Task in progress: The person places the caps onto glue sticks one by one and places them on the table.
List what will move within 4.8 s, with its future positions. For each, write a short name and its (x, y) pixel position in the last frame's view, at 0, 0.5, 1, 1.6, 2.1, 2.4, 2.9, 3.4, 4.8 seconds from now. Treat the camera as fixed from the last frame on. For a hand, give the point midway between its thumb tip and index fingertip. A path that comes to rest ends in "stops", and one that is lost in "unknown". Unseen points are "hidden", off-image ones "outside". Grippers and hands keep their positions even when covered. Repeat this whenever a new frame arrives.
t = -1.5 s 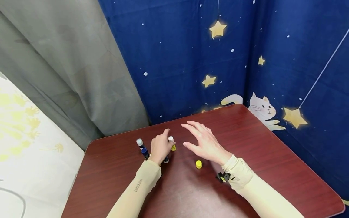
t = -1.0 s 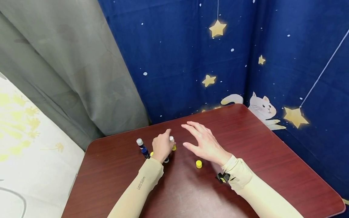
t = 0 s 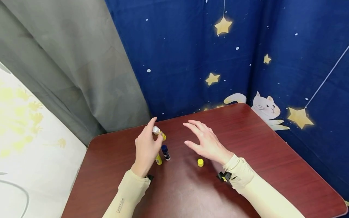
yellow glue stick: (160, 133) (151, 138) (151, 141) (151, 142) (161, 146) (167, 149) (172, 150) (175, 152) (173, 150)
yellow glue stick cap: (201, 162) (201, 162) (201, 162) (200, 163) (191, 149) (188, 143) (183, 137) (181, 142) (179, 142)
left hand: (155, 126) (145, 130) (145, 132) (144, 133) (154, 136) (161, 138) (170, 145) (175, 154) (174, 150)
right hand: (181, 134) (178, 140) (189, 160) (197, 163) (188, 151) (185, 144) (178, 138) (176, 143) (174, 140)

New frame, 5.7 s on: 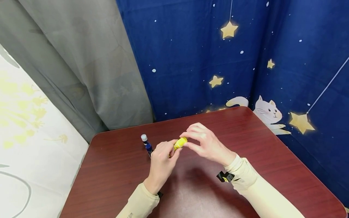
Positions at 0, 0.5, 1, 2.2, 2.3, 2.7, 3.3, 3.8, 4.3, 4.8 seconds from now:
yellow glue stick: (176, 148) (177, 150) (177, 150) (178, 150) (178, 151) (179, 150) (180, 150) (175, 152) (179, 157) (177, 145)
yellow glue stick cap: (183, 141) (184, 143) (183, 144) (184, 144) (184, 145) (185, 144) (185, 144) (179, 142) (183, 147) (177, 137)
left hand: (176, 150) (179, 151) (179, 151) (179, 151) (179, 151) (179, 153) (179, 154) (176, 150) (180, 154) (174, 136)
right hand: (179, 142) (180, 145) (179, 143) (180, 145) (180, 146) (180, 145) (179, 146) (195, 132) (199, 138) (202, 141)

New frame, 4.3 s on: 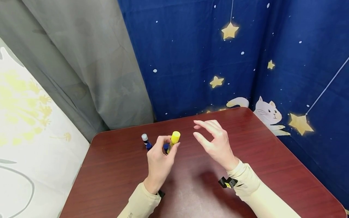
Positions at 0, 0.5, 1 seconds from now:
yellow glue stick: (172, 145) (171, 136) (167, 132)
yellow glue stick cap: (176, 136) (172, 128) (166, 125)
left hand: (172, 142) (169, 127) (165, 122)

